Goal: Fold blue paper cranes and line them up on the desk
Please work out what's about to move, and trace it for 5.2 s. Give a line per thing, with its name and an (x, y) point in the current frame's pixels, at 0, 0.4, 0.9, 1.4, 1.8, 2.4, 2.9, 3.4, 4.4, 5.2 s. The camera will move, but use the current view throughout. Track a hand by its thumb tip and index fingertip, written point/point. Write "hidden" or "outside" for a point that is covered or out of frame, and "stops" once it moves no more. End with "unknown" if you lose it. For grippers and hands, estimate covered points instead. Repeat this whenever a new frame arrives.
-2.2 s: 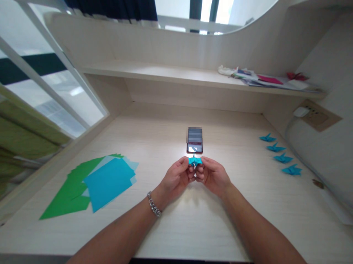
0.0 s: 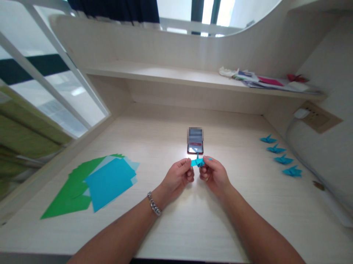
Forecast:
blue paper crane: (199, 162) (203, 158) (201, 159) (196, 154) (197, 155) (219, 149) (300, 182) (303, 185) (306, 187) (308, 191)
left hand: (192, 160)/(191, 170) (184, 155)/(186, 165) (182, 155)/(185, 163) (189, 158)/(188, 164) (192, 160)/(190, 166) (201, 174)/(196, 179) (205, 195)/(200, 199) (201, 201)/(196, 198) stops
right hand: (203, 157)/(205, 165) (207, 156)/(209, 162) (205, 156)/(206, 163) (206, 157)/(208, 160) (201, 160)/(200, 160) (225, 153)/(222, 153) (303, 186)/(299, 185) (308, 191)/(303, 188) (310, 194)/(306, 191) (261, 186)/(258, 191)

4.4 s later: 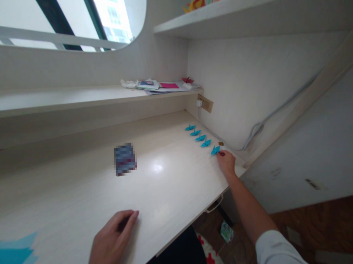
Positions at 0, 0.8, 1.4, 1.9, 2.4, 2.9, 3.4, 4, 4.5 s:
blue square paper sheet: (13, 257) (13, 257) (13, 257) outside outside (109, 212) (129, 198) stops
left hand: (138, 216)/(135, 216) (137, 216)/(135, 216) (120, 225)/(123, 223) outside outside (102, 215)/(103, 204) (119, 203)/(115, 193) (121, 204)/(119, 199) (110, 206)/(114, 206)
right hand: (219, 153)/(218, 153) (186, 168)/(188, 172) (139, 177)/(145, 183) (138, 179)/(146, 184) (137, 179)/(145, 185) (123, 196)/(127, 195) (139, 185)/(143, 186) (143, 185)/(147, 180) (145, 169)/(152, 175)

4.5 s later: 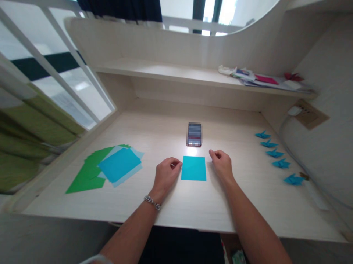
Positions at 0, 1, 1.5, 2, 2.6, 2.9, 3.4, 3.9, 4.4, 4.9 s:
blue square paper sheet: (194, 168) (194, 168) (197, 156) (195, 154) (193, 151) (196, 152) (195, 153) stops
left hand: (181, 163)/(181, 165) (188, 166)/(187, 159) (191, 154)/(189, 147) (193, 151)/(191, 152) (194, 151)/(192, 151) (195, 154)/(194, 155) (195, 152)/(195, 150) (196, 155)/(195, 151) (194, 153)/(194, 148) (195, 152)/(194, 147)
right hand: (211, 151)/(212, 159) (211, 150)/(208, 157) (207, 153)/(206, 153) (207, 155)/(205, 156) (202, 155)/(200, 153) (201, 153)/(201, 151) (201, 154)/(202, 153) (203, 153)/(201, 151) stops

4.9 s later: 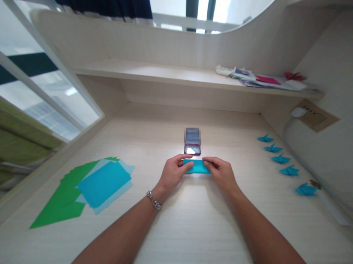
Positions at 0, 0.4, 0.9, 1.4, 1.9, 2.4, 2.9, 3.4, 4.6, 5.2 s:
blue square paper sheet: (196, 166) (196, 166) (197, 168) (197, 168) (197, 168) (196, 177) (196, 178) (195, 180) stops
left hand: (194, 164)/(193, 157) (194, 164)/(194, 156) (195, 165)/(194, 160) (195, 165)/(195, 158) (195, 165)/(195, 160) (196, 171)/(198, 169) (198, 170)/(198, 172) (199, 169)/(199, 168) stops
right hand: (206, 163)/(202, 160) (206, 163)/(202, 160) (205, 165)/(200, 162) (206, 164)/(201, 161) (206, 165)/(200, 162) (204, 168)/(198, 168) (203, 166)/(201, 163) stops

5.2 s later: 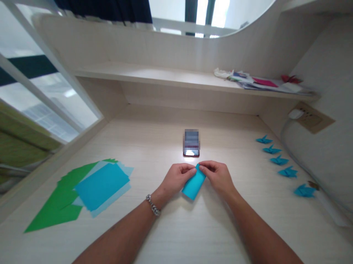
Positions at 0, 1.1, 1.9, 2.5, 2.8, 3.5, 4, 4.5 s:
blue square paper sheet: (194, 183) (194, 183) (193, 184) (195, 179) (193, 176) (192, 172) (199, 164) (199, 165)
left hand: (198, 171)/(200, 171) (198, 172)/(199, 173) (197, 170)/(196, 173) (194, 166)/(194, 168) (193, 164)/(193, 165) (190, 160)/(189, 162) (194, 164)/(194, 165) (196, 166)/(196, 169)
right hand: (201, 168)/(198, 165) (200, 168)/(197, 166) (199, 169)/(201, 164) (199, 165)/(200, 169) (197, 166)/(197, 169) (193, 170)/(195, 175) (200, 165)/(200, 170) (200, 165)/(199, 169)

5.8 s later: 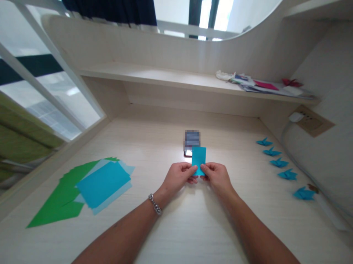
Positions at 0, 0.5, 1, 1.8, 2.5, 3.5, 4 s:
blue square paper sheet: (199, 161) (190, 169) (191, 173) (195, 180) (186, 166) (203, 175) (193, 172)
left hand: (199, 167)/(198, 172) (195, 166)/(191, 169) (191, 164)/(190, 167) (194, 169)/(194, 171) (182, 155)/(182, 159) (185, 170)/(188, 174) (193, 168)/(193, 170)
right hand: (200, 165)/(200, 172) (195, 173)/(197, 178) (197, 171)/(198, 174) (198, 171)/(197, 176) (203, 170)/(204, 172) (208, 166)/(209, 171) (201, 169)/(201, 170)

